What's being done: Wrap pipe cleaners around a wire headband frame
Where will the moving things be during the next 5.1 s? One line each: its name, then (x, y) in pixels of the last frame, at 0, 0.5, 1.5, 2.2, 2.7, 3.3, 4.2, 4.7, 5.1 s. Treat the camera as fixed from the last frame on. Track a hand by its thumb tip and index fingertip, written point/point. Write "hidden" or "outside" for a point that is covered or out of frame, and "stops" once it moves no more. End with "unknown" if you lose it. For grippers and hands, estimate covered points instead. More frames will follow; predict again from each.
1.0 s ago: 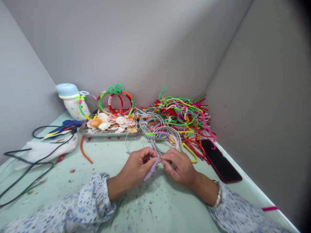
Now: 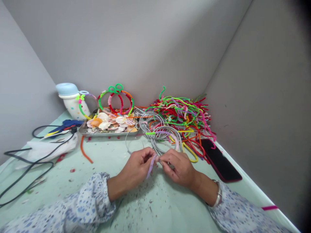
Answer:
lavender pipe cleaner: (152, 166) (152, 165) (152, 141) (142, 139) (142, 137) (141, 137) stops
left hand: (161, 158)/(156, 163) (160, 156)/(156, 163) (156, 159)/(162, 153) (157, 157)/(162, 157) (158, 157)/(162, 156) (158, 157)/(161, 157) (159, 157)/(161, 156) (158, 157)/(160, 157) (158, 157)/(159, 158)
right hand: (163, 162)/(160, 161) (164, 161)/(161, 161) (167, 152)/(165, 153) (165, 158)/(162, 160) stops

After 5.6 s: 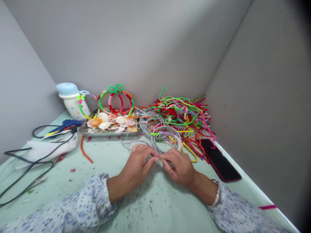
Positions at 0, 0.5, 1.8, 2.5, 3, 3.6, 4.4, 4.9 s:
lavender pipe cleaner: (139, 141) (139, 141) (140, 141) (142, 141) (140, 134) (150, 138) (153, 149) (167, 163)
left hand: (159, 157)/(158, 160) (158, 156)/(159, 158) (157, 156)/(159, 160) (157, 155)/(158, 162) (157, 150)/(162, 153) (152, 147)/(155, 142) (154, 153)/(156, 139) (162, 168)/(169, 177)
right hand: (164, 160)/(160, 160) (165, 159)/(162, 158) (164, 159)/(161, 158) (164, 158)/(161, 158) (166, 151)/(164, 151) (166, 150)/(163, 149) (176, 142)/(173, 141) (175, 143)/(171, 142)

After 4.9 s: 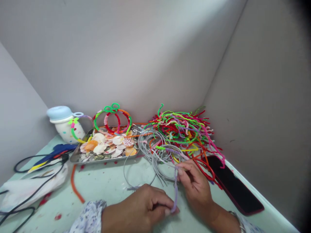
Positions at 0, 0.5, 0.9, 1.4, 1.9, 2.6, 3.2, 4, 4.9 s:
lavender pipe cleaner: (175, 201) (139, 190) (161, 209) (158, 215) (156, 219) (145, 211) (150, 218) (142, 204) (141, 206)
right hand: (180, 171)/(176, 169) (181, 169)/(177, 168) (175, 180)/(171, 179) (169, 185)/(164, 185) (168, 186)/(163, 184) (168, 186)/(164, 185) (169, 185)/(164, 185) (168, 187)/(164, 186) (167, 189)/(163, 190)

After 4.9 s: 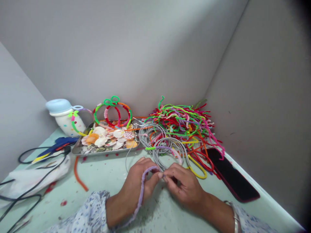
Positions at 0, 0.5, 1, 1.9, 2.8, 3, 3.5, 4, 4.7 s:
lavender pipe cleaner: (142, 193) (142, 193) (141, 194) (135, 152) (135, 181) (134, 183) (134, 180) (134, 170) (135, 170)
thin wire headband frame: (127, 155) (127, 155) (126, 156) (142, 180) (127, 154) stops
left hand: (163, 173)/(161, 178) (163, 171)/(160, 178) (162, 172)/(159, 178) (152, 154)/(146, 148) (162, 171)/(164, 171) (163, 171)/(164, 173) (162, 172)/(162, 173) (161, 173)/(160, 173) (159, 173)/(166, 173)
right hand: (167, 177)/(163, 179) (167, 177)/(164, 179) (167, 179)/(163, 181) (170, 168)/(168, 171) (169, 173)/(165, 174) (169, 173)/(164, 174) (168, 175)/(165, 177) (168, 176)/(165, 179) (168, 172)/(166, 174)

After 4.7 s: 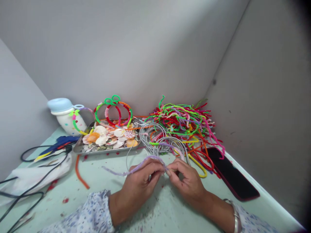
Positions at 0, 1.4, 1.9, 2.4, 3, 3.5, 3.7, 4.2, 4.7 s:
lavender pipe cleaner: (136, 168) (151, 143) (148, 144) (148, 147) (145, 149) (145, 149) (145, 149) (144, 152) (144, 154)
left hand: (160, 171)/(167, 172) (162, 172)/(167, 170) (161, 172)/(166, 169) (161, 172)/(166, 169) (159, 171)/(164, 172) (160, 170)/(165, 170) (160, 171)/(163, 172) (160, 173)/(163, 176) (163, 172)/(163, 178)

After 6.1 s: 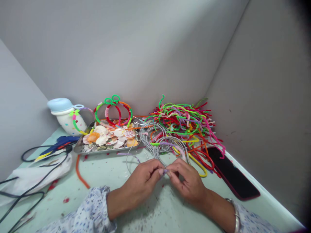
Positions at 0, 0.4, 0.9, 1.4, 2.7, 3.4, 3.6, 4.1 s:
lavender pipe cleaner: (138, 159) (137, 159) (137, 153) (147, 157) (145, 168) (149, 157) (149, 155) (145, 155)
left hand: (163, 170)/(165, 177) (163, 169)/(165, 176) (157, 167)/(161, 160) (162, 173)/(167, 169) (158, 175)/(171, 170) (160, 171)/(164, 171) stops
right hand: (170, 172)/(166, 172) (170, 174)/(164, 169) (172, 166)/(169, 166) (176, 162)/(173, 161) (176, 168)/(172, 168) (170, 173)/(166, 173) stops

